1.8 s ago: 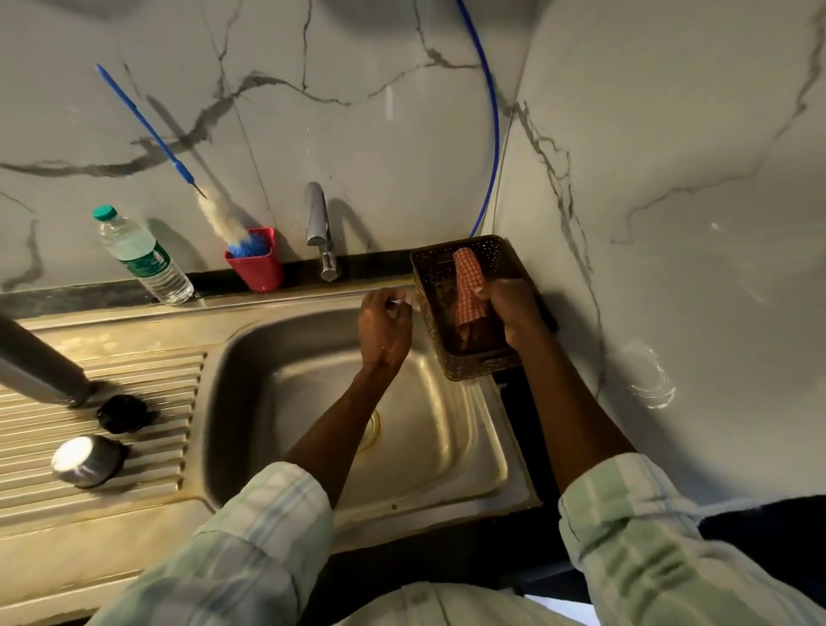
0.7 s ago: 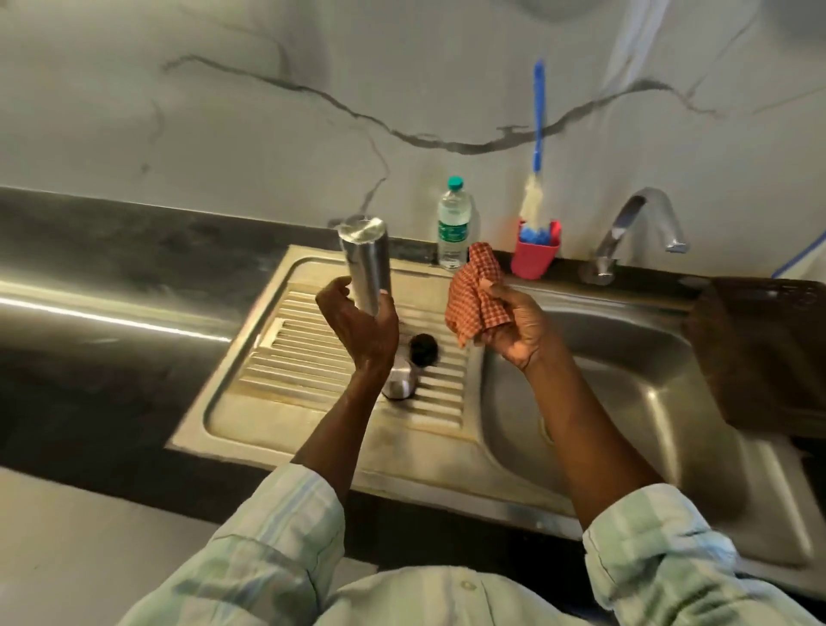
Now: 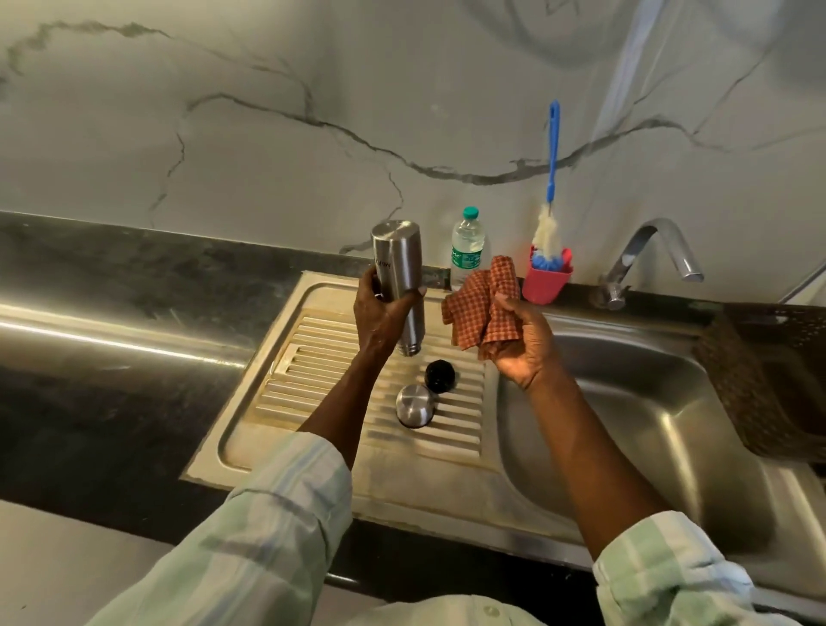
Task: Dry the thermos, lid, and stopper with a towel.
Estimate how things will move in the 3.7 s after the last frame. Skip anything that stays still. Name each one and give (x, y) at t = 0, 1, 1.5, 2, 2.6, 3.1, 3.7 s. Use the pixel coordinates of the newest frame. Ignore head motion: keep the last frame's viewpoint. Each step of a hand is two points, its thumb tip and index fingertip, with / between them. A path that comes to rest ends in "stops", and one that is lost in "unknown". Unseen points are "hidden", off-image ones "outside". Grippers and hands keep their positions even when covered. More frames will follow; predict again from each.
red checkered towel: (484, 306) (630, 376) (621, 319) (623, 299) (630, 317) (627, 298) (630, 308)
steel thermos body: (403, 281) (596, 374) (578, 379) (591, 371) (589, 362) (588, 365) (588, 376)
left hand: (422, 291)/(387, 268) (603, 346)/(616, 364) (590, 338)/(609, 358) (622, 340)/(637, 358) (601, 326)/(618, 339) (598, 316)/(610, 334) (596, 318)/(613, 339)
right hand: (495, 303)/(485, 292) (629, 425)/(630, 375) (607, 355)/(609, 318) (612, 330)/(613, 301) (613, 349)/(628, 308) (619, 325)/(624, 291) (622, 337)/(630, 300)

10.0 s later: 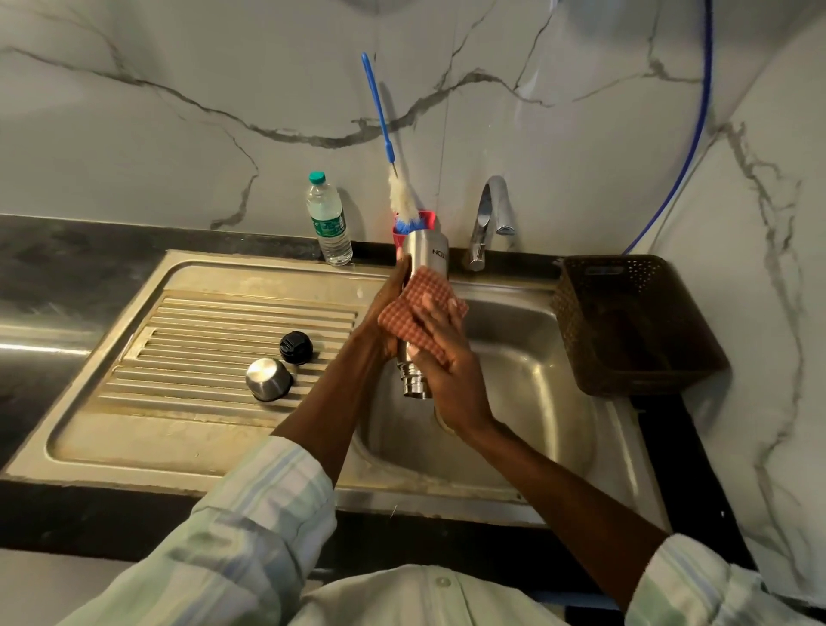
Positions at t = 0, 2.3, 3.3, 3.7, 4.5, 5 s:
red checkered towel: hidden (446, 339) (456, 332) (454, 348) (462, 320) (457, 337)
steel thermos body: hidden (405, 309) (405, 299) stops

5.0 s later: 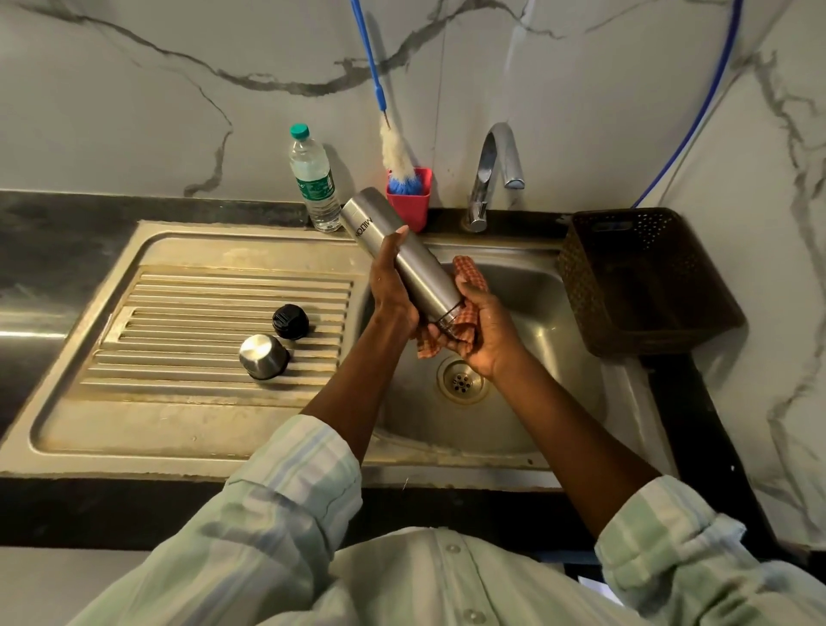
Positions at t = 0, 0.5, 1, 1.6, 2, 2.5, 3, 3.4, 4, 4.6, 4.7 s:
red checkered towel: (465, 303) (464, 320) (463, 331) (453, 338) (464, 318) (450, 347) (422, 262) (414, 271) (449, 252) (457, 310) (454, 303)
steel thermos body: (408, 259) (411, 262) (414, 272) (418, 267) (408, 264) (408, 263) (419, 311) (413, 321) (429, 295) (426, 298) (423, 300)
left hand: (414, 236)/(408, 253) (423, 237)/(409, 254) (423, 242)/(410, 262) (428, 240)/(408, 245) (415, 237)/(394, 253) (434, 254)/(390, 246) (450, 295)/(431, 273) (439, 292)/(421, 273) (465, 313)/(432, 252) (430, 264)/(417, 255) (440, 259)/(414, 253)
right hand: (454, 282)/(444, 289) (459, 288)/(446, 297) (461, 296)/(448, 301) (468, 294)/(454, 294) (463, 290)/(450, 294) (461, 301)/(436, 321) (417, 293)/(428, 254) (411, 295)/(422, 256) (446, 248)/(440, 250) (453, 291)/(435, 297) (447, 282)/(430, 289)

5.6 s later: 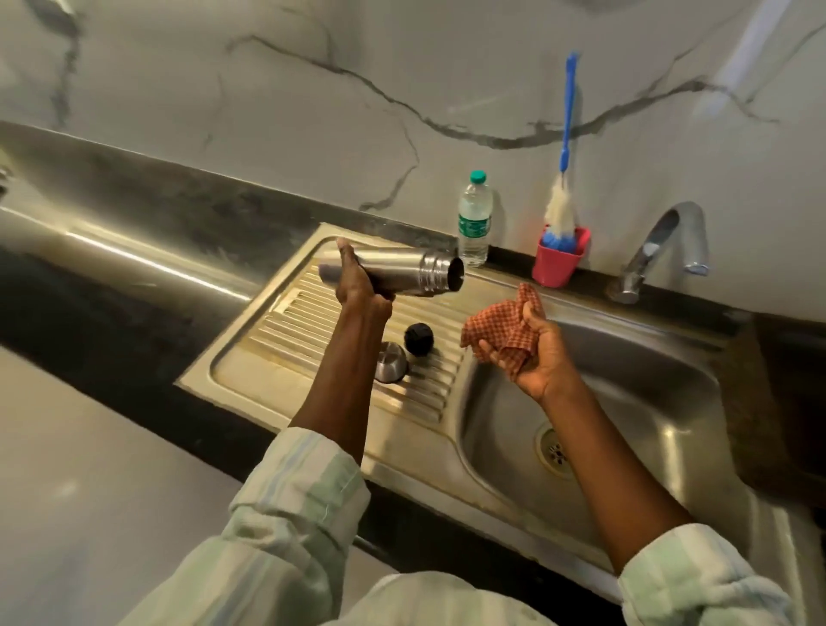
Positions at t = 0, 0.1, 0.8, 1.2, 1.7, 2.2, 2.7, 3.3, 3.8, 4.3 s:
red checkered towel: (502, 328) (491, 318) (467, 310) (464, 321) (464, 355) (508, 374) (570, 388) (570, 394) (564, 383) (569, 389)
steel thermos body: (391, 271) (389, 269) (364, 273) (359, 269) (363, 279) stops
steel cup-shaped lid: (391, 363) (391, 363) (391, 363) (391, 363) (385, 353) (429, 364) (534, 394) (541, 411) (535, 406) (535, 405)
left hand: (354, 235)/(364, 267) (350, 247)/(372, 275) (365, 279)/(379, 308) (355, 278)/(382, 313) (406, 350)/(372, 338) (450, 378)/(418, 355) (558, 418)/(554, 395) (551, 397)/(559, 404) (550, 379)/(560, 395) (545, 391)/(564, 395)
right hand: (523, 310)/(504, 314) (511, 300)/(494, 305) (488, 287)/(473, 280) (483, 301)/(470, 300) (487, 334)/(473, 325) (531, 358)/(508, 352) (555, 404)/(563, 387) (557, 402)/(574, 379) (552, 390)/(569, 369) (554, 405)/(585, 374)

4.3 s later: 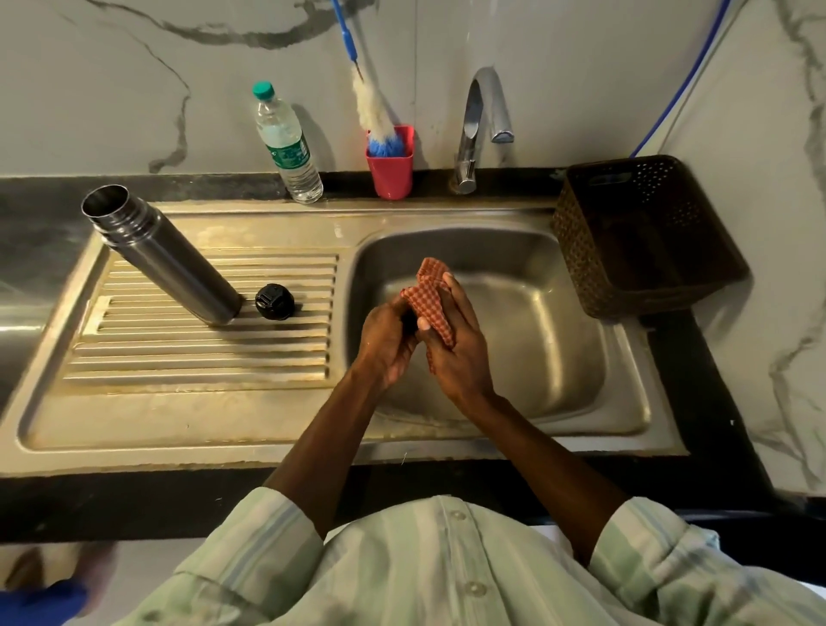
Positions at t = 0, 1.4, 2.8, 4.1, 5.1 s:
red checkered towel: (430, 297) (438, 281) (440, 274) (439, 281) (439, 269)
steel cup-shaped lid: (412, 323) (422, 304) (426, 299) (424, 284) (424, 287)
left hand: (414, 306)/(431, 303) (428, 301)/(442, 292) (424, 298)/(437, 306) (429, 293)/(432, 311) (428, 283)/(443, 292)
right hand: (421, 317)/(440, 276) (428, 282)/(429, 278) (437, 268)/(430, 273) (441, 261)/(422, 274) (439, 263)/(430, 269)

